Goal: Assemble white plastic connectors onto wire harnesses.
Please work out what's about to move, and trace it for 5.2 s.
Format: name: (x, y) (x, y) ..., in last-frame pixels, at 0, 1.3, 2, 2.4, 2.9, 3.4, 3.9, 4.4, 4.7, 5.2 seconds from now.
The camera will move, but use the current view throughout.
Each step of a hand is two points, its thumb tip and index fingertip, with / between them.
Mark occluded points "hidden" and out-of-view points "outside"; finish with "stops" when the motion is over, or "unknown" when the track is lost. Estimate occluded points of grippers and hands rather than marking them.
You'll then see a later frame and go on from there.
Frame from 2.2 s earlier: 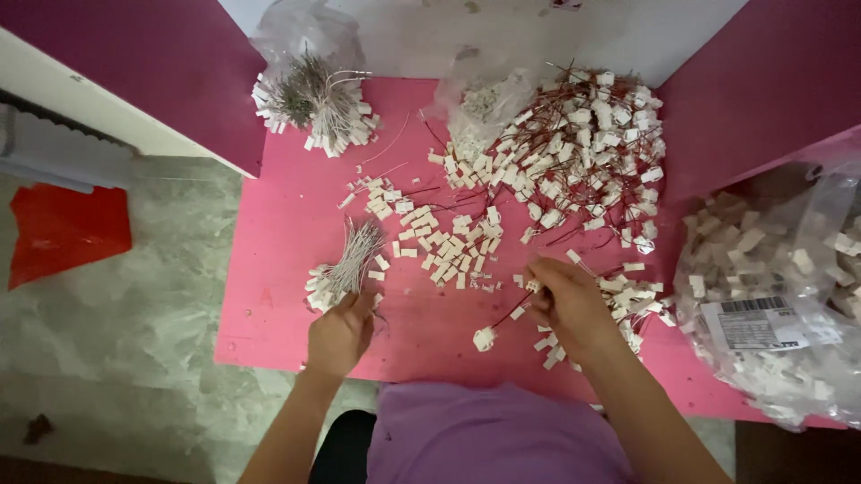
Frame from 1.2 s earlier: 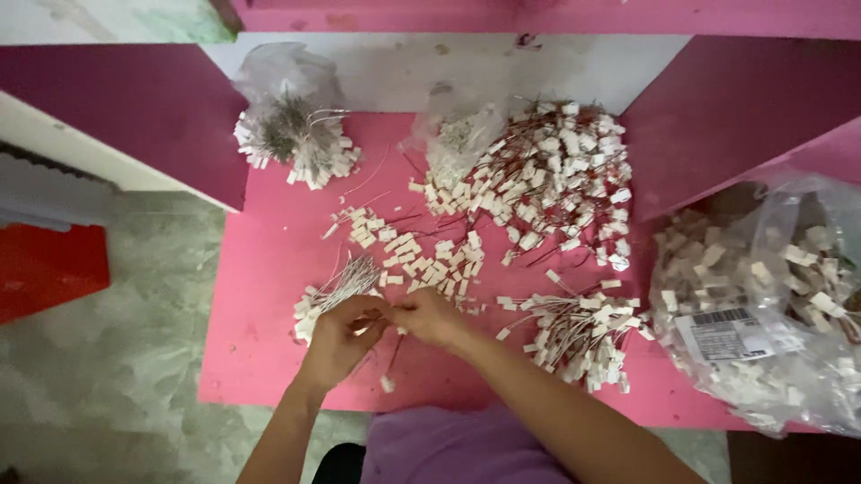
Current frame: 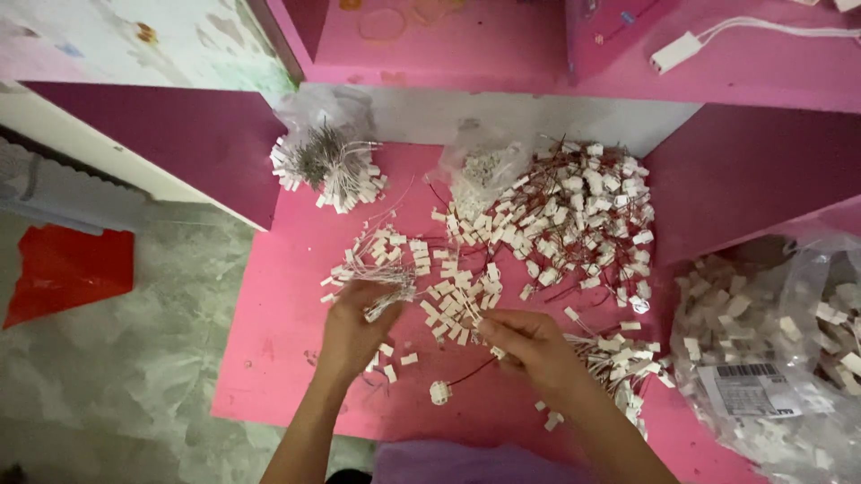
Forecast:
bundle of white wire leads: (370, 276) (379, 305) stops
red wire harness with white connectors: (468, 375) (511, 364) (516, 355) (509, 351) (525, 355) (538, 358) (549, 361) (533, 366) (535, 367) (543, 347)
white wire lead with plug: (467, 309) (470, 376) (464, 388) (449, 402) (442, 413) (490, 397) (527, 384) (498, 392) (498, 394) (533, 350)
left hand: (400, 309)/(394, 285) (505, 347)/(512, 360) (500, 370)/(497, 379) (499, 358)/(496, 370) (502, 354)/(495, 364) (510, 352)/(502, 357) (499, 350)/(500, 337) (531, 357)/(528, 337) (535, 352)/(535, 334) (535, 363)/(533, 341)
right hand: (486, 324)/(478, 337) (525, 320)/(517, 320) (532, 319)/(518, 325) (510, 326)/(501, 322) (507, 325)/(498, 323) (509, 318)/(498, 313) (575, 327)/(573, 351) (544, 344)/(539, 359) (549, 340)/(538, 348) (561, 331)/(554, 331)

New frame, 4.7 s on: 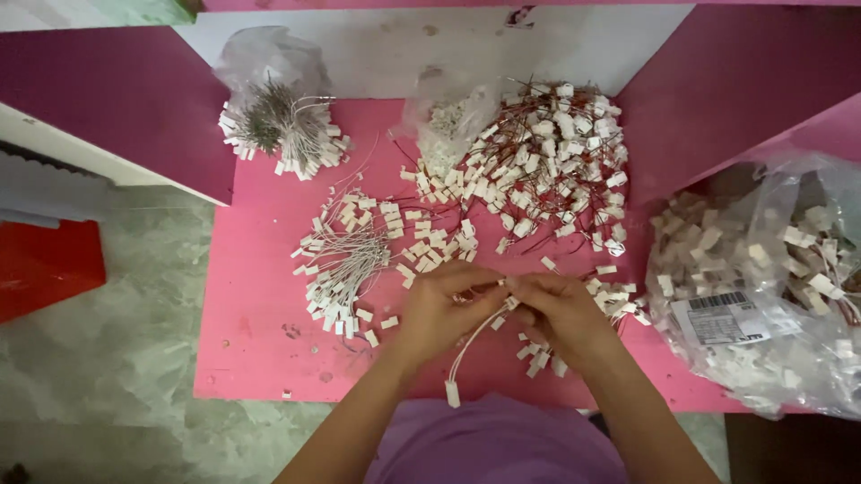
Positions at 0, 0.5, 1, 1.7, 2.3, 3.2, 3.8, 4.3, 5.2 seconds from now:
red wire harness with white connectors: (504, 311) (508, 288) (504, 291) (500, 293) (501, 297) hidden hidden hidden hidden
white wire lead with plug: (470, 340) (499, 292) (496, 295) (494, 297) hidden hidden hidden hidden hidden
red wire harness with white plug: hidden hidden hidden hidden hidden hidden (490, 289) (481, 295) (478, 305)
left hand: (501, 295)/(501, 276) (499, 304)/(496, 282) (496, 307)/(491, 286) (492, 312)/(486, 297) (498, 311)/(494, 288) (458, 256)/(450, 252) (476, 278)/(479, 275) (471, 278)/(473, 279) (489, 287)/(490, 286)
right hand: (519, 282)/(509, 292) (527, 270)/(521, 272) (516, 276)/(520, 283) (512, 277)/(516, 289) (508, 281)/(507, 292) (561, 266)/(564, 260) (502, 284)/(487, 281) (490, 295)/(471, 301) (517, 264)/(508, 262)

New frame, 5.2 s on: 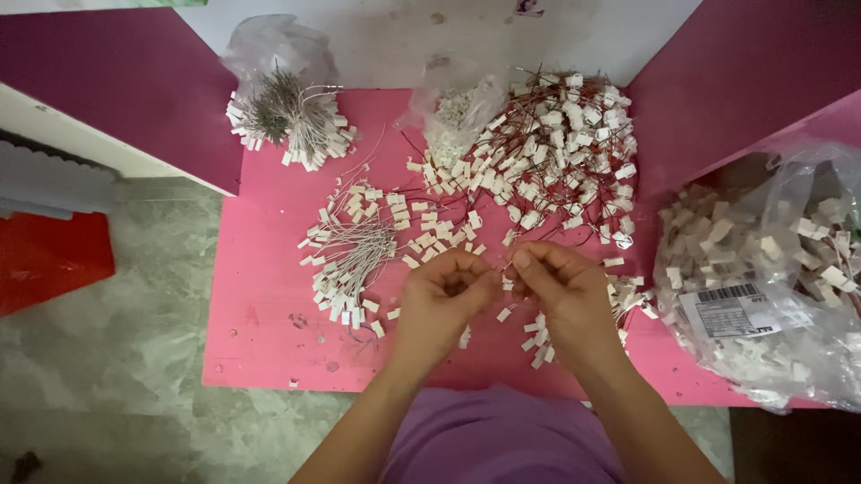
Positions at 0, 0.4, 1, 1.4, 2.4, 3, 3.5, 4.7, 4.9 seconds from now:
red wire harness with white plug: (483, 298) (484, 293) (409, 327) (410, 331) (456, 292) (438, 301) (440, 311) (485, 322) (476, 319)
small white connector housing: hidden hidden hidden hidden (483, 276) (453, 296) (446, 310) (512, 313) (500, 310)
left hand: (494, 280)/(495, 279) (489, 279)/(491, 278) (423, 285)/(421, 293) (426, 288)/(422, 297) (445, 303)/(437, 309) (431, 311)/(418, 315) (434, 319)/(427, 322) (479, 295)/(479, 282) (490, 281)/(488, 271)
right hand: (523, 257)/(512, 256) (515, 260)/(503, 254) (476, 252)/(465, 235) (481, 259)/(478, 244) (507, 269)/(488, 256) (468, 291)/(457, 279) (457, 305)/(448, 294) (519, 300)/(513, 311) (507, 299)/(500, 308)

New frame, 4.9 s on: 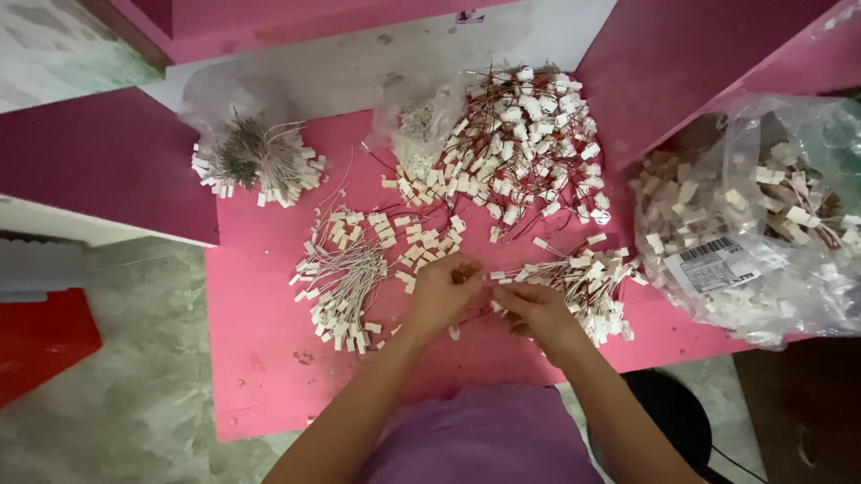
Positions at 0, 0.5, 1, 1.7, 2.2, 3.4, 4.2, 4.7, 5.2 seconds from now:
bundle of white wire leads: (343, 281) (343, 281) (343, 281) (343, 281) (343, 281) (352, 298) (319, 308) stops
red wire harness with white plug: (475, 319) (475, 290) (482, 285) (465, 315) (424, 362) (425, 337) (437, 363) (427, 363) (445, 325)
small white connector housing: (496, 305) (483, 290) (485, 281) (486, 296) (423, 331) (437, 317) (444, 324) (436, 341) (466, 292)
white wire lead with plug: hidden hidden hidden hidden hidden hidden (403, 300) (388, 277) (412, 333)
left hand: (482, 278)/(479, 270) (472, 292)/(477, 278) (476, 292)/(479, 273) (355, 324)/(348, 328) (359, 322)/(367, 328) (347, 287)/(331, 290) (405, 287)/(409, 289) (380, 255)/(382, 263) (416, 293)/(416, 296)
right hand: (501, 293)/(496, 303) (492, 283)/(483, 288) (501, 271)/(500, 277) (490, 280)/(487, 286) (415, 309)/(413, 308) (422, 296)/(420, 300) (421, 303)/(405, 304) (417, 322)/(410, 323) (450, 266)/(430, 258)

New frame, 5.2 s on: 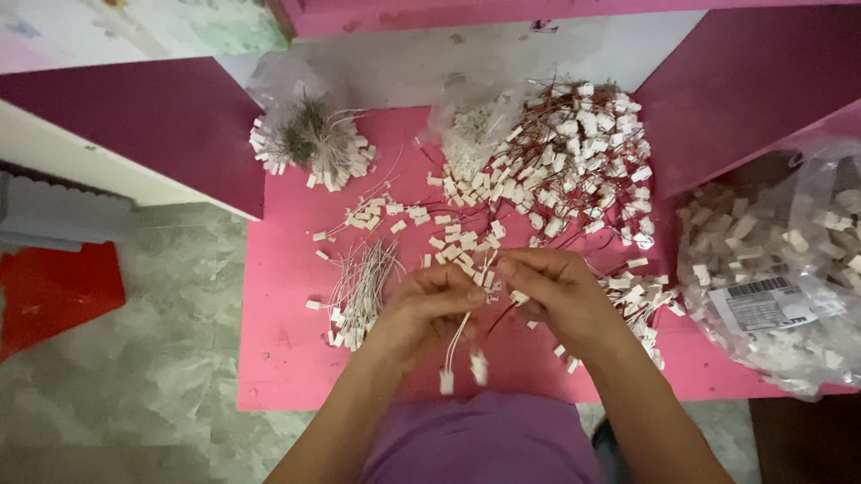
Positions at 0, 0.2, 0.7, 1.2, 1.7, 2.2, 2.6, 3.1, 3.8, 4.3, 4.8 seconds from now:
red wire harness with white plug: (494, 327) (496, 322) (492, 321) (491, 327) (489, 316) (473, 326) (491, 296) (534, 307) (577, 319) (523, 320) (531, 292)
small white connector housing: (519, 297) (522, 294) (519, 297) (517, 301) (506, 300) hidden hidden hidden hidden (536, 311) (538, 290)
white wire lead with plug: (460, 329) (455, 334) (450, 345) (440, 351) (485, 312) (426, 354) hidden hidden (543, 333) (508, 331) (514, 294)
left hand: (470, 291)/(469, 294) (472, 294)/(467, 296) (472, 301)/(475, 302) (480, 313)/(483, 318) (480, 315)/(476, 324) (481, 302)/(472, 311) (485, 302)/(484, 309) (486, 307)/(489, 309) (497, 295)/(492, 295) (528, 294)/(528, 280) (523, 295)/(531, 277)
right hand: (508, 269)/(486, 258) (514, 267)/(501, 259) (505, 268)/(498, 273) (502, 278)/(494, 275) (511, 267)/(499, 274) (501, 275)/(492, 275) (495, 278)/(486, 281) (499, 284)/(495, 284) (595, 296)/(588, 310) (542, 289)/(532, 305) (543, 282)/(535, 286)

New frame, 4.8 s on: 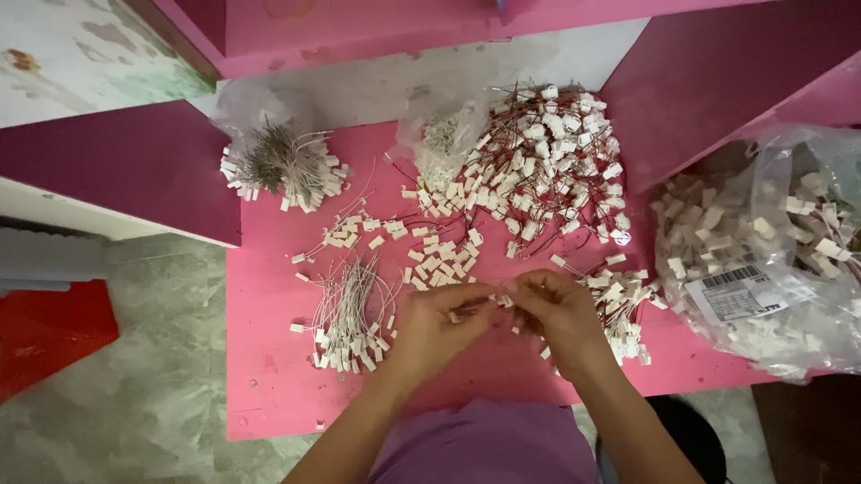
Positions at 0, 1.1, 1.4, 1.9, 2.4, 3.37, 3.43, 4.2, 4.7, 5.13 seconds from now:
red wire harness with white plug: (414, 223) (414, 223) (414, 223) (414, 231) (416, 279) (434, 339) (434, 345) (410, 361) (447, 340) (444, 339)
small white connector housing: hidden hidden hidden hidden hidden (494, 301) (493, 303) (471, 300) (491, 306) (490, 301)
left hand: (487, 307)/(495, 289) (487, 314)/(496, 293) (395, 238)/(391, 232) (406, 244)/(399, 222) (414, 263)/(419, 265) (457, 291)/(467, 297) (462, 298)/(473, 306) (449, 318)/(459, 329) (453, 343)/(457, 355) (453, 339)/(456, 349)
right hand: (510, 291)/(504, 295) (515, 293)/(513, 306) (617, 285)/(612, 290) (562, 286)/(562, 280) (466, 288)/(466, 276) (479, 278)/(469, 286) (477, 278)/(469, 288) (479, 304)/(465, 279) (506, 291)/(483, 299) (496, 317)/(483, 293)

